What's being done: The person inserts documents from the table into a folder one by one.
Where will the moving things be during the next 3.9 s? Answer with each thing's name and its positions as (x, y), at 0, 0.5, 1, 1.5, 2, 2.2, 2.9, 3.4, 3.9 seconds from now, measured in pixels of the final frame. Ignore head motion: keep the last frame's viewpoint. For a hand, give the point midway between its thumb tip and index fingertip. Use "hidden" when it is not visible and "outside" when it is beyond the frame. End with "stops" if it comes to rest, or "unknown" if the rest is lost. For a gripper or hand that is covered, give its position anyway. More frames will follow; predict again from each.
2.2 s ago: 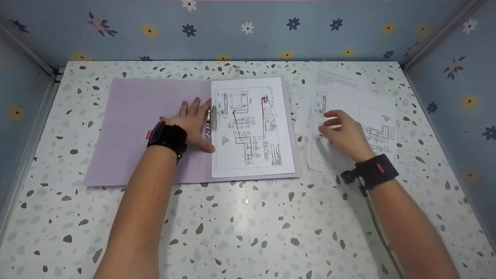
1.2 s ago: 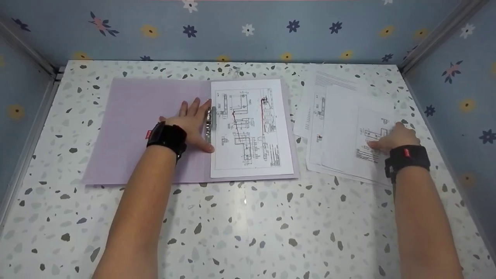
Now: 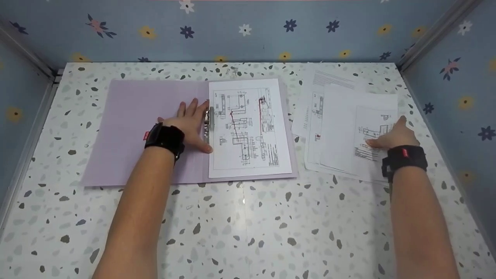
white sheet with small technical drawing: (359, 133) (358, 134) (358, 134) (361, 132) (364, 123) (363, 113) (293, 106) (262, 123) (249, 125)
right hand: (380, 126) (379, 126) (385, 131) (387, 132) (386, 126) (384, 120) (319, 112) (289, 121) (276, 123)

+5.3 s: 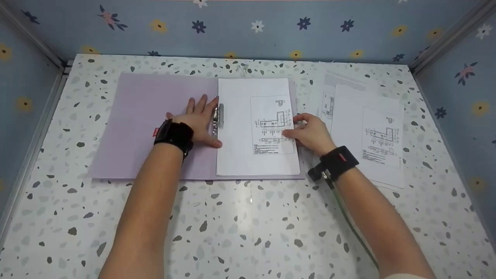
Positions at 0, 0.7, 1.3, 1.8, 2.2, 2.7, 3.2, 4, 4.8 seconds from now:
right hand: (282, 124) (282, 124) (283, 124) (293, 123) (330, 113) (362, 121) (387, 126) (385, 132) (387, 135)

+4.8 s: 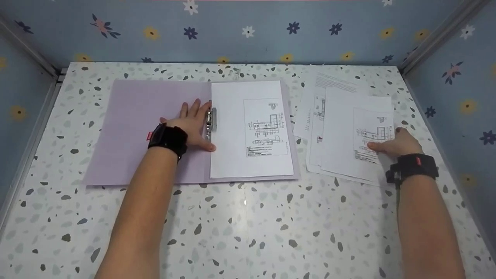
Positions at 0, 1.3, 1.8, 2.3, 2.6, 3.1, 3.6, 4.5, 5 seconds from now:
white sheet with small technical drawing: (358, 134) (365, 119) (367, 100) (330, 96) (295, 103) (257, 120) (251, 126) stops
right hand: (378, 134) (392, 125) (386, 113) (349, 110) (317, 113) (285, 117) (275, 124) (274, 125) (272, 127)

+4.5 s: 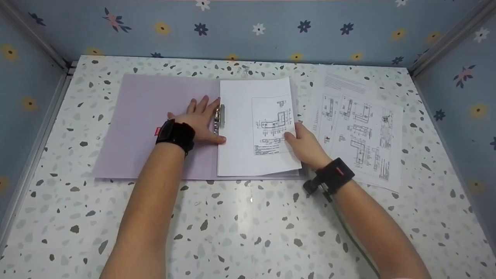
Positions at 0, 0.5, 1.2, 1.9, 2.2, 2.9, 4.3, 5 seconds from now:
white sheet with large technical drawing: (367, 138) (367, 138) (367, 138) (367, 138) (367, 138) (367, 138) (373, 137) (376, 131)
right hand: (282, 123) (280, 125) (278, 128) (315, 125) (331, 124) (386, 135) (396, 133) (398, 135)

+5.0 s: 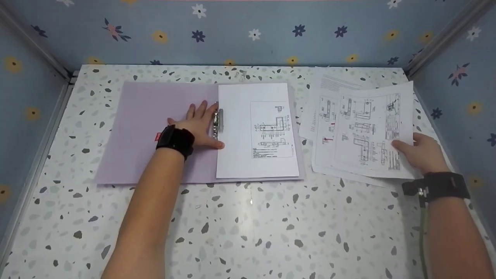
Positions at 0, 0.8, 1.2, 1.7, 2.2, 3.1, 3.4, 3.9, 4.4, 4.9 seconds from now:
white sheet with large technical drawing: (373, 130) (329, 104) (282, 124) (258, 130) stops
right hand: (395, 134) (351, 110) (306, 117) (284, 123) (279, 125) (277, 125) (277, 125) (276, 126) (312, 125) (360, 135)

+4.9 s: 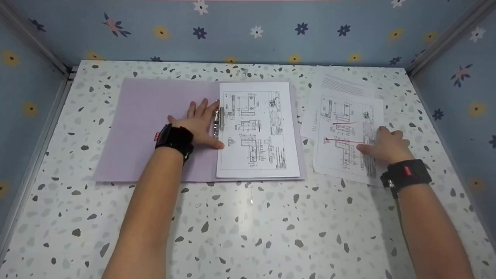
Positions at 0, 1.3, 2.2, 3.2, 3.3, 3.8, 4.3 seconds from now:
technical drawing sheet with red lines: (350, 137) (351, 136) (353, 137) (396, 89) (388, 86) (328, 100) (281, 126)
right hand: (361, 135) (367, 126) (369, 127) (413, 103) (406, 102) (351, 105) (308, 115)

